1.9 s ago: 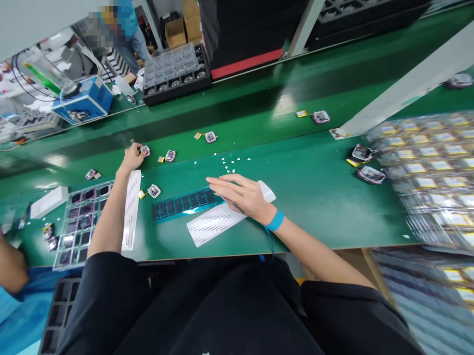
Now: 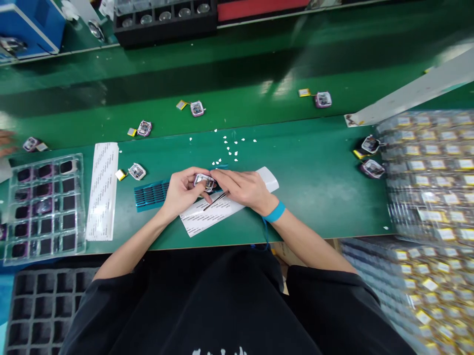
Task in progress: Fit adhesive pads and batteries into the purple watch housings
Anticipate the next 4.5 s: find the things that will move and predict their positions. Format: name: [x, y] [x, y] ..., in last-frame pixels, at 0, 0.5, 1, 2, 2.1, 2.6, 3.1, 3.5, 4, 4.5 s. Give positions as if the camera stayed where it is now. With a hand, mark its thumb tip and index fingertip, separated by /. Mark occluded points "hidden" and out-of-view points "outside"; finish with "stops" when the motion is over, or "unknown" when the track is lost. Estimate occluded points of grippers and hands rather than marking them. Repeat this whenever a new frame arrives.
purple watch housing with battery: [204, 182] [203, 180] [203, 177] [203, 183] [205, 183] [214, 215] [205, 214] [208, 214] [208, 204] [208, 207]
metal tweezers: [216, 200] [217, 200] [218, 199] [223, 185] [231, 186] [285, 195] [254, 194] [249, 196] [261, 192] [245, 193]
left hand: [212, 182]/[213, 177] [211, 180]/[206, 171] [212, 177]/[204, 170] [211, 178]/[205, 178] [213, 181]/[206, 178] [212, 218]/[223, 218] [207, 215]/[217, 211] [209, 217]/[220, 211] [213, 207]/[215, 194] [216, 216]/[218, 196]
right hand: [221, 177]/[210, 175] [224, 173]/[208, 169] [221, 176]/[210, 173] [211, 177]/[206, 176] [210, 177]/[208, 176] [274, 185]/[239, 186] [246, 189]/[249, 216] [237, 194]/[241, 216] [249, 188]/[230, 195] [230, 190]/[215, 203]

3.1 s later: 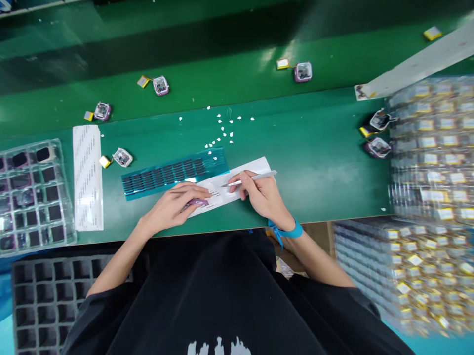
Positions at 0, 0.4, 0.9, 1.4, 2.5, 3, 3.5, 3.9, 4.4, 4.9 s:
purple watch housing with battery: [198, 201] [200, 201] [199, 193] [192, 196] [192, 194] [191, 175] [191, 176] [159, 131] [172, 147] [174, 149]
metal tweezers: [249, 178] [244, 181] [256, 175] [238, 177] [254, 168] [227, 154] [228, 144] [233, 167] [217, 184] hidden
left hand: [200, 202]/[211, 198] [202, 204]/[213, 198] [204, 193]/[206, 180] [208, 203]/[209, 182] [192, 191]/[201, 182] [190, 176]/[201, 169] [191, 179]/[202, 177] [167, 128]/[171, 132] [181, 146]/[170, 154] [184, 149]/[174, 156]
right hand: [240, 173]/[243, 202] [231, 179]/[235, 202] [242, 171]/[223, 180] [220, 175]/[205, 190] [229, 168]/[212, 169] [211, 154]/[209, 163] [213, 147]/[199, 140] [213, 157]/[197, 147] [202, 173]/[185, 168] [202, 175]/[184, 170]

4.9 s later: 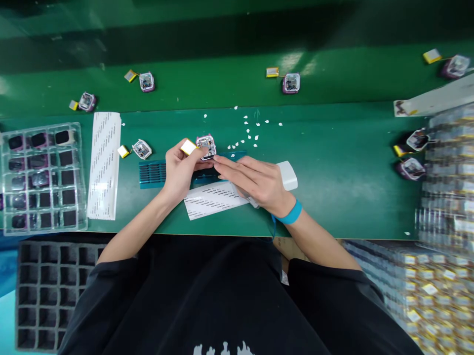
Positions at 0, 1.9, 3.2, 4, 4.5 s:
purple watch housing with battery: [206, 147] [133, 66] stops
purple watch housing with battery: [147, 82] [128, 90] [213, 158] [226, 169] [224, 165]
metal tweezers: hidden hidden [239, 165] [251, 160] [250, 146]
left hand: [210, 147]/[197, 154] [136, 79]/[131, 71] [220, 157]/[221, 151] [233, 166]/[230, 158] [232, 162]/[227, 156]
right hand: [224, 176]/[208, 169] [229, 160]/[219, 149] [229, 164]/[222, 159] [238, 155]/[228, 156] [248, 149]/[234, 134]

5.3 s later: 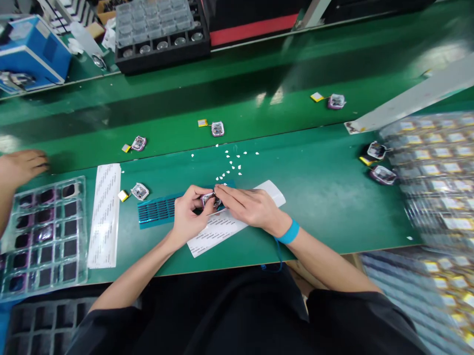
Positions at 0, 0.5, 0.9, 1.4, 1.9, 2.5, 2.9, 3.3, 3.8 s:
purple watch housing with battery: [210, 201] [207, 199] [208, 199] [208, 199] [210, 199] [207, 201] [216, 207] [226, 223] [220, 224]
metal tweezers: hidden hidden [220, 213] [224, 216] [223, 212] [230, 193] [256, 180] [266, 215] [261, 217]
left hand: [215, 198]/[212, 194] [213, 197]/[210, 195] [213, 195]/[208, 193] [212, 193]/[206, 195] [214, 193]/[208, 194] [215, 196]/[208, 199] [224, 205]/[223, 203] [233, 224]/[238, 224] [230, 224]/[231, 223]
right hand: [229, 196]/[215, 191] [228, 196]/[215, 190] [229, 197]/[213, 192] [226, 195]/[208, 186] [223, 194]/[211, 194] [215, 191]/[211, 189] [240, 177]/[225, 194] [254, 211]/[250, 228] [251, 213]/[241, 222]

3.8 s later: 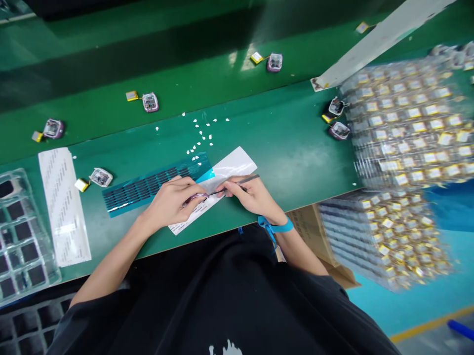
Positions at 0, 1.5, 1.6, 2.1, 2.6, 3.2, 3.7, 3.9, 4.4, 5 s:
purple watch housing with battery: [196, 198] [191, 202] [190, 200] [195, 206] [179, 192] [166, 136] hidden hidden hidden hidden
metal tweezers: [233, 185] [236, 189] [234, 190] [235, 182] [243, 194] [255, 188] [243, 192] [239, 191] [231, 183] [232, 183]
white printed adhesive pad sheet: [213, 190] [208, 195] [209, 195] [210, 194] [207, 197] [207, 197] [213, 201] [213, 199] stops
left hand: [205, 197]/[206, 196] [202, 203]/[205, 204] [201, 202]/[205, 203] [204, 208]/[208, 209] [201, 190]/[201, 187] [174, 121]/[167, 131] [186, 212]/[185, 204] [188, 211]/[183, 198] [189, 208]/[191, 194] [191, 209]/[191, 194]
right hand: [223, 183]/[215, 193] [225, 180]/[221, 197] [222, 183]/[219, 199] [224, 177]/[217, 187] [231, 195]/[213, 189] [245, 183]/[230, 180] [234, 192]/[221, 193] [228, 190]/[219, 201] [220, 179]/[215, 187] [222, 180]/[214, 188]

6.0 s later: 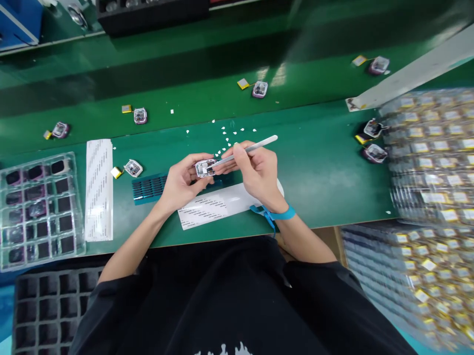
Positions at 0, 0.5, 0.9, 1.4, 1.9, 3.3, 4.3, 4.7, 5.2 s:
purple watch housing with battery: [204, 169] [207, 174] [207, 175] [196, 169] [194, 179] [179, 155] [186, 157] [185, 157] [178, 151]
metal tweezers: [243, 152] [236, 154] [236, 157] [253, 145] [233, 166] [214, 185] [216, 185] [219, 184] [224, 176]
left hand: [215, 180]/[213, 159] [216, 183]/[214, 162] [216, 182]/[214, 162] [199, 167]/[203, 161] [202, 180]/[205, 179] [180, 157]/[174, 163] [189, 158]/[184, 160] [189, 156]/[182, 149] [182, 149]/[173, 140]
right hand: [232, 142]/[221, 159] [225, 148]/[219, 163] [223, 152]/[217, 166] [241, 142]/[230, 156] [219, 163]/[216, 172] [207, 179]/[191, 178] [208, 181]/[190, 180] [208, 178]/[193, 171] [212, 170]/[198, 163]

